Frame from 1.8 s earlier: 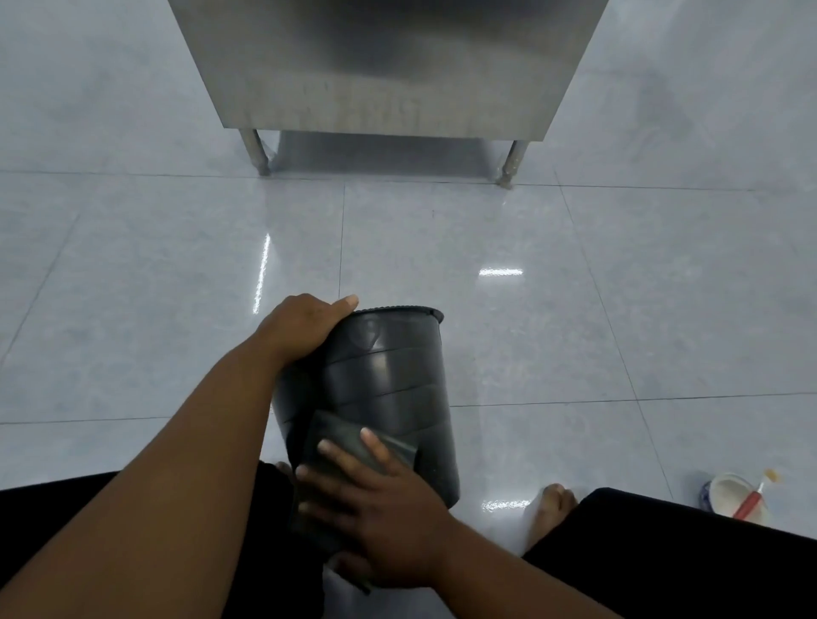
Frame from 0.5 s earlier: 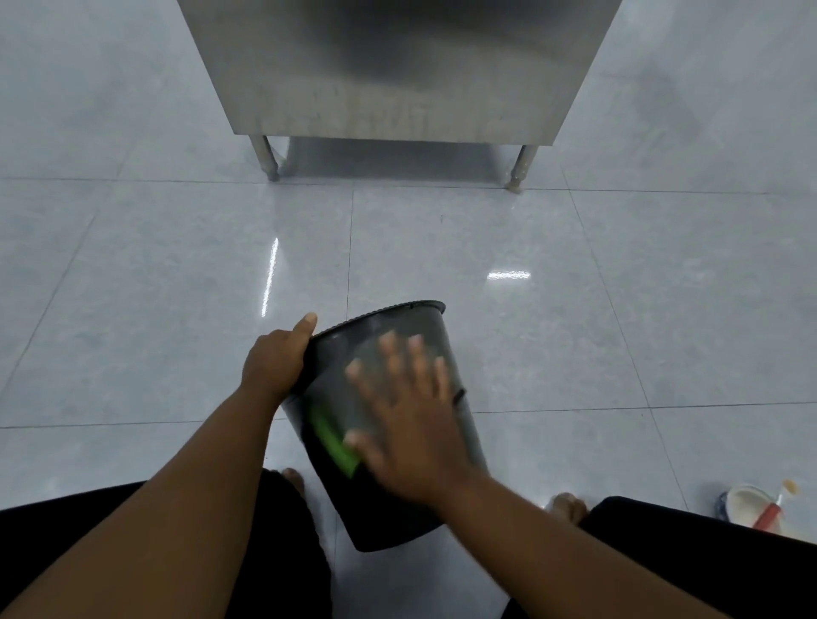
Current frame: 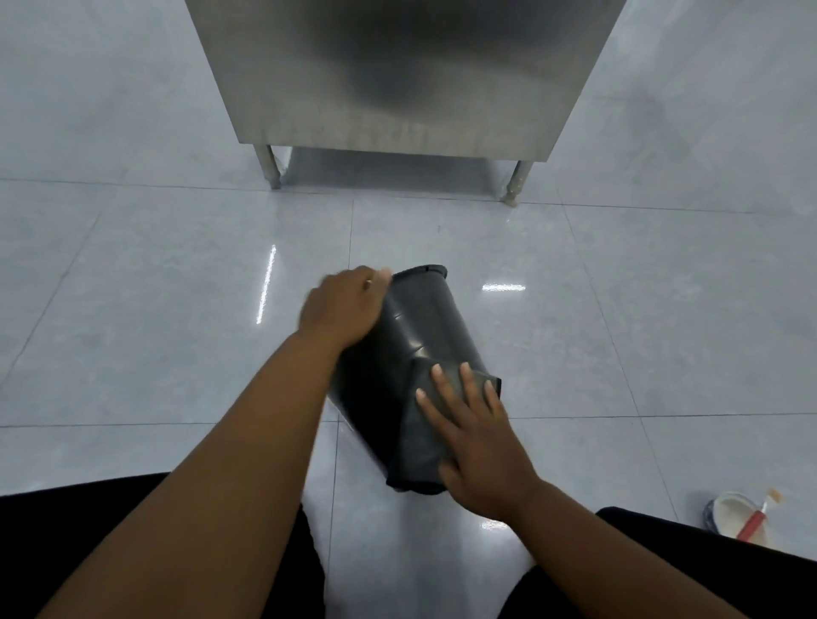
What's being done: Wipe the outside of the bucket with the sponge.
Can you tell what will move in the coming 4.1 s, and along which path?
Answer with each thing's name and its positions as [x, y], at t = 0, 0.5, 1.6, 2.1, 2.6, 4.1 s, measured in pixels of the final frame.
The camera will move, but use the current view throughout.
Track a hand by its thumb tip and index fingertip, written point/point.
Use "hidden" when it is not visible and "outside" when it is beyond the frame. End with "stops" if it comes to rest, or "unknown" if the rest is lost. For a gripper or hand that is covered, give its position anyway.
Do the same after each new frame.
black plastic bucket: [398, 373] [390, 386] [378, 404] [385, 404] [404, 411] [379, 414]
gray and green sponge cloth: [437, 421] [438, 410] [361, 372] [457, 397] [370, 405] [358, 444]
left hand: [382, 269]/[378, 286] [339, 281]/[333, 327] [300, 313]/[301, 337] [296, 340]/[286, 351] [381, 288]/[382, 334] [320, 323]/[317, 344]
right hand: [443, 465]/[419, 394] [420, 400]/[436, 346] [332, 410]/[326, 355] [453, 360]/[463, 341] [350, 450]/[327, 396] [341, 502]/[326, 436]

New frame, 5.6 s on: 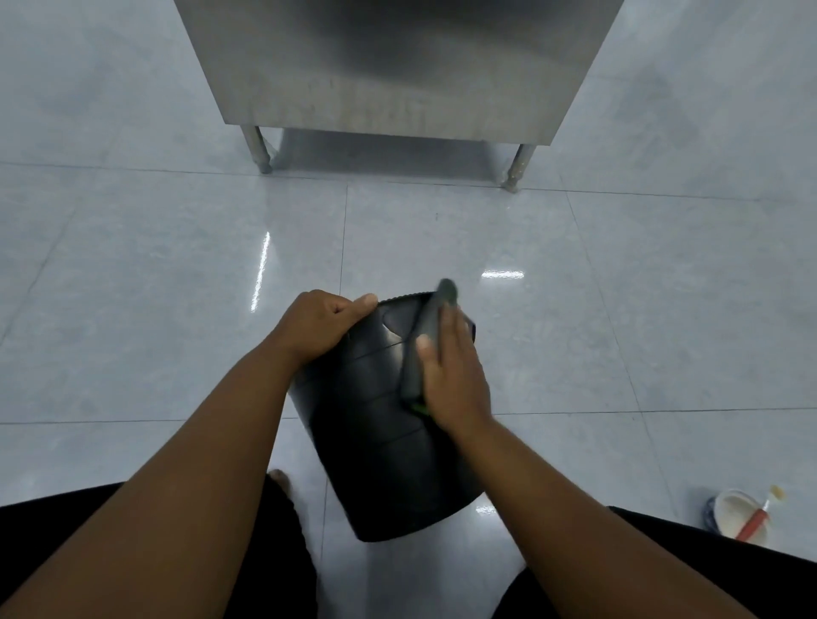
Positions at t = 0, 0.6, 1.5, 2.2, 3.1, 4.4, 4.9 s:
black plastic bucket: [388, 413] [392, 388] [389, 408] [388, 416] [368, 441] [377, 435] [365, 429]
gray and green sponge cloth: [429, 347] [399, 427] [424, 357] [395, 369] [331, 453] [464, 434] [389, 387]
left hand: [374, 293]/[330, 321] [367, 287]/[349, 328] [380, 283]/[354, 327] [380, 292]/[368, 334] [381, 311]/[374, 348] [380, 313]/[372, 345] [347, 310]/[348, 351]
right hand: [417, 334]/[439, 301] [377, 464]/[378, 401] [413, 360]/[421, 306] [383, 403]/[372, 349] [305, 509]/[276, 454] [452, 414]/[455, 380] [369, 409]/[372, 347]

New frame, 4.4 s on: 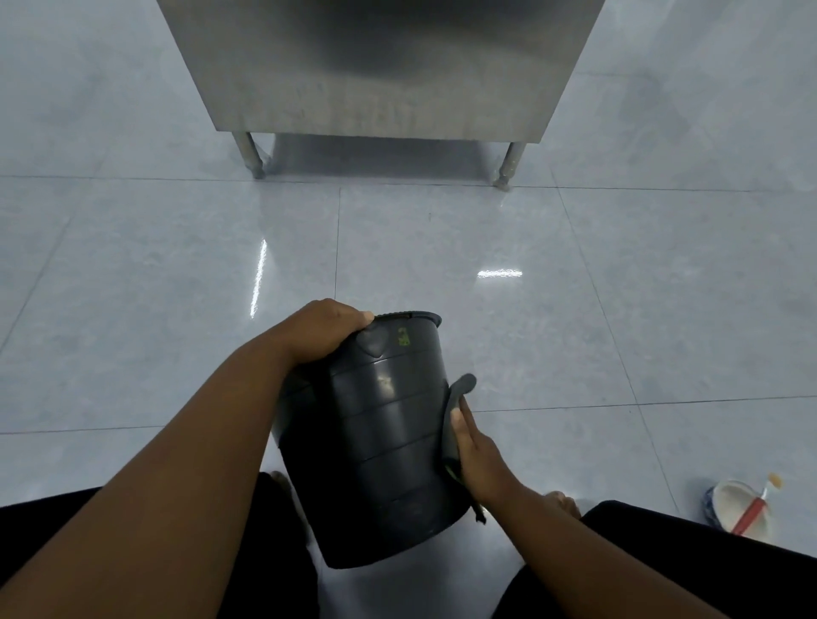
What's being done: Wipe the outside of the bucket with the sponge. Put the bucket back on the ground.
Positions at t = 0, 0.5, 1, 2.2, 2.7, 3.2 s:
black plastic bucket: [370, 434] [358, 429] [354, 435] [391, 413] [392, 420] [427, 367]
gray and green sponge cloth: [457, 431] [381, 386] [344, 388] [467, 307] [454, 321] [532, 341]
left hand: [371, 313]/[364, 345] [338, 311]/[341, 352] [326, 318]/[317, 355] [351, 291]/[329, 333] [281, 364]/[281, 360] [345, 342]/[361, 286]
right hand: [445, 411]/[447, 378] [361, 409]/[363, 348] [335, 438]/[323, 377] [483, 278]/[469, 286] [447, 269]/[429, 297] [535, 343]/[520, 303]

